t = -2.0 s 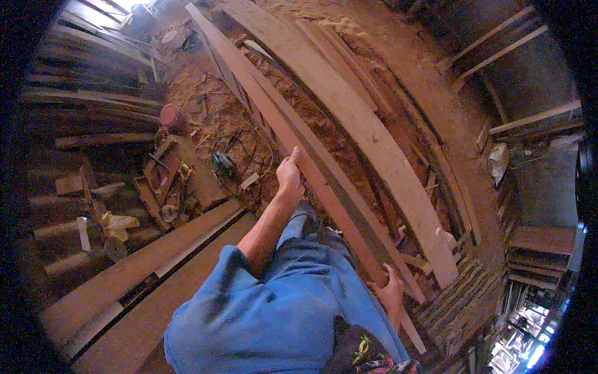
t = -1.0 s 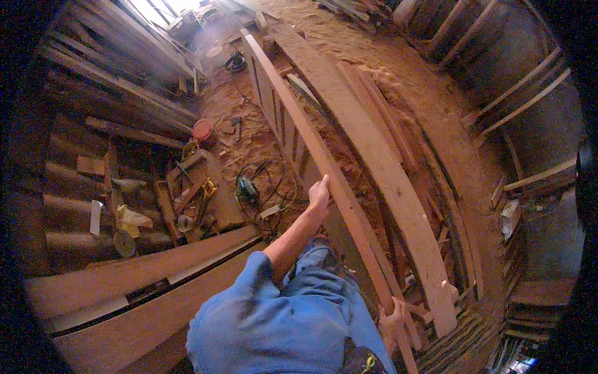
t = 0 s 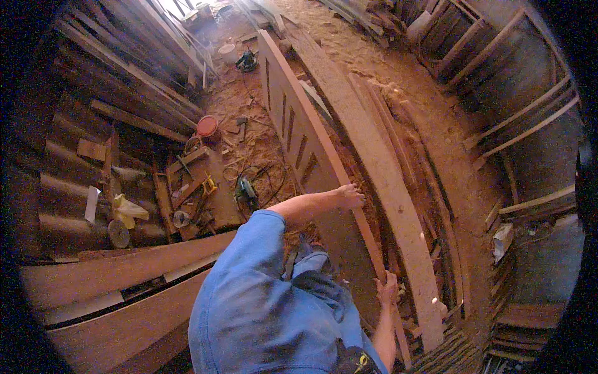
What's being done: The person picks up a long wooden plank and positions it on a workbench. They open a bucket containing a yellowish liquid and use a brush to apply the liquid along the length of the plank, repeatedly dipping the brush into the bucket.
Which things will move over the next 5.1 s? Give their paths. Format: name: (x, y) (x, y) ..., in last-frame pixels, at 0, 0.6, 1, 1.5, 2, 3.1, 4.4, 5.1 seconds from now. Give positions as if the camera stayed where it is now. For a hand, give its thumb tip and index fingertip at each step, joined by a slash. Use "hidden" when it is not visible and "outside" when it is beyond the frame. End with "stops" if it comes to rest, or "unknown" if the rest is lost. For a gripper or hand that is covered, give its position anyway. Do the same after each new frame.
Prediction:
long narrow reddish wooden plank: (349, 192) (349, 179) (348, 166) (349, 162) (350, 161) (384, 271) (414, 320) (415, 313)
left hand: (345, 209)/(361, 204) (352, 189)/(355, 188) (352, 181)/(357, 178) (352, 171)/(357, 169) (351, 170)/(358, 168) (387, 304)/(406, 297) (394, 323)/(405, 316) (398, 322)/(410, 317)
right hand: (376, 280)/(387, 271) (374, 267)/(387, 257) (375, 259)/(387, 249) (374, 245)/(385, 237) (378, 247)/(393, 241) (352, 358)/(349, 358) (416, 372)/(412, 370) (409, 367)/(421, 361)

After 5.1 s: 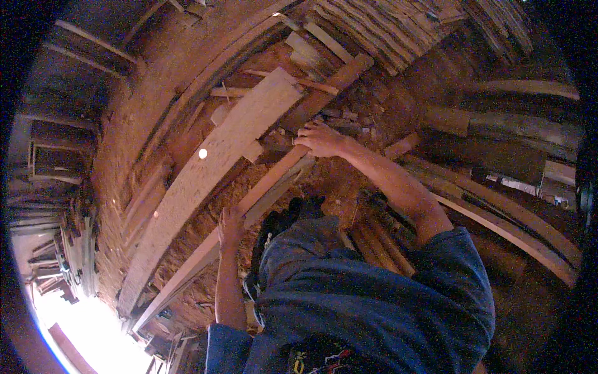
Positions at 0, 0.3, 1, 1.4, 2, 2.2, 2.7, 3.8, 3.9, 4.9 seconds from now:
long narrow reddish wooden plank: (198, 258) (194, 263) (190, 263) (193, 245) (199, 231) (196, 236) (202, 258) (132, 306) (131, 308) (139, 301)
left hand: (242, 219)/(233, 205) (240, 221)/(231, 210) (245, 218)/(237, 206) (247, 228)/(240, 214) (246, 234)/(239, 219) (248, 232)/(242, 218) (260, 213)/(252, 202) (245, 330)/(250, 329) (254, 331)/(261, 330) (186, 354)/(190, 352)
right hand: (309, 153)/(294, 141) (306, 156)/(294, 145) (315, 155)/(303, 145) (320, 158)/(304, 146) (324, 161)/(305, 149) (324, 159)/(305, 147) (333, 142)/(319, 127) (146, 299)/(134, 292) (142, 302)/(131, 294) (144, 311)/(138, 296)

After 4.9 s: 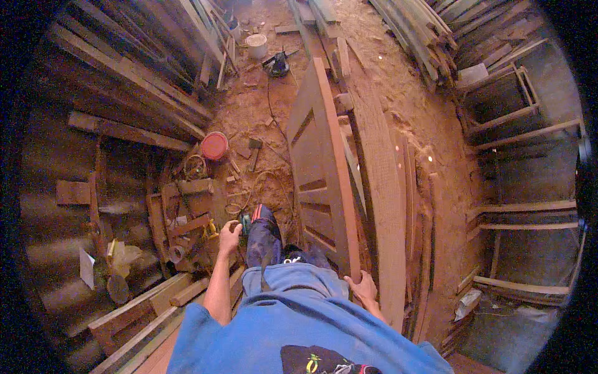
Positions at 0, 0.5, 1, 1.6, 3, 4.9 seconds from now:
long narrow reddish wooden plank: (352, 243) (329, 135) (301, 45) (310, 55) (318, 56) (327, 135)
left hand: (241, 225)/(238, 222) (298, 133)/(294, 129) (318, 66)/(314, 63) (317, 69)/(315, 64) (317, 63)/(312, 60) (306, 160)/(303, 151)
right hand: (348, 276)/(362, 270) (335, 162)/(352, 156) (328, 140)/(343, 136) (330, 148)/(345, 146) (332, 145)/(345, 138) (326, 193)/(328, 195)

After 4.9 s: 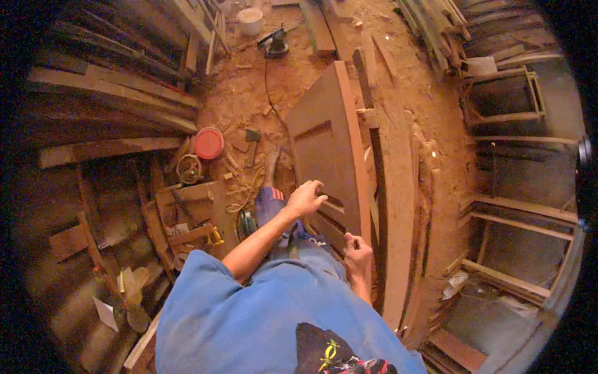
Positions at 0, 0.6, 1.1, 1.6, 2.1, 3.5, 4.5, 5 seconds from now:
long narrow reddish wooden plank: (366, 248) (366, 248) (366, 248) (366, 248) (366, 248) (374, 264) (355, 275) (382, 265)
left hand: (325, 197)/(320, 185) (285, 189)/(279, 177) (255, 200)/(250, 189) (238, 203)/(233, 191) (245, 199)/(238, 189) (353, 192)/(365, 191) (342, 176)/(359, 173) (377, 189)/(390, 187)
right hand: (347, 235)/(347, 234) outside outside outside outside (354, 286)/(365, 281) (350, 284)/(363, 279) (375, 283)/(386, 279)

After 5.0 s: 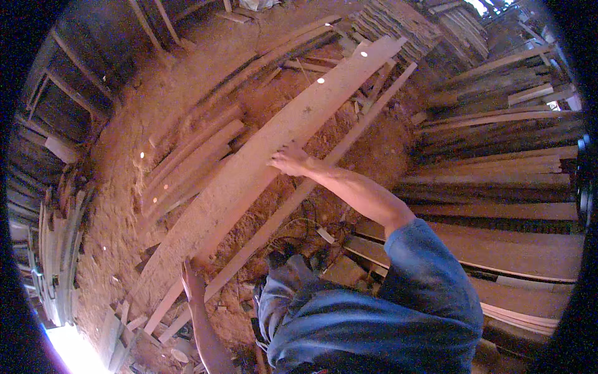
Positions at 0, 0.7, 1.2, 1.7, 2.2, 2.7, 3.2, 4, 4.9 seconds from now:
long narrow reddish wooden plank: (257, 187) (228, 205) (202, 225) stops
red lidded bucket with white handle: (276, 335) (276, 335) (276, 335) (276, 335) (276, 335) (276, 335) (276, 335) (275, 335) (277, 373)
left hand: (200, 270)/(190, 259) (212, 243)/(197, 230) (302, 241)/(298, 207) (250, 315)/(244, 317) (270, 303)/(268, 301) (279, 313)/(288, 307) (277, 317)/(288, 321) (283, 313)/(292, 324) (289, 301)/(300, 307)
right hand: (281, 172)/(269, 162) (250, 192)/(243, 179) (274, 373)/(280, 365) (235, 344)/(227, 344) (247, 317)/(241, 312) (233, 308)/(231, 302) (242, 316)/(238, 313) (262, 326)/(260, 324) outside

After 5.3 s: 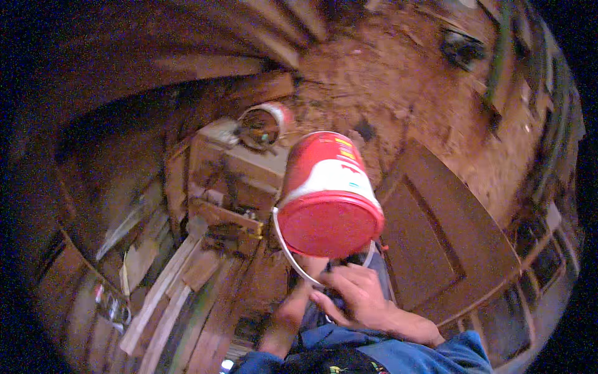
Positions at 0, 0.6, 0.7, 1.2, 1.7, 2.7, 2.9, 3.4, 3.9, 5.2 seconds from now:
long narrow reddish wooden plank: (410, 327) (410, 327) (410, 327) (410, 327) (410, 327) (416, 324) (419, 315) (429, 314) (436, 316) (417, 353)
red lidded bucket with white handle: (329, 198) (418, 345) (427, 370) outside outside outside outside outside outside outside
left hand: (313, 248)/(301, 235) (259, 239)/(259, 230) (249, 235)/(247, 224) (375, 250)/(378, 234) (419, 314)/(425, 306) (443, 320)/(456, 319) (449, 304)/(456, 303) (461, 292)/(466, 290) (456, 299)/(459, 298) (425, 338)/(438, 332)
right hand: (315, 295)/(323, 281) outside/(407, 368) outside outside outside/(447, 372) (448, 369)/(445, 365) outside/(441, 371) outside outside (478, 368)/(475, 366)

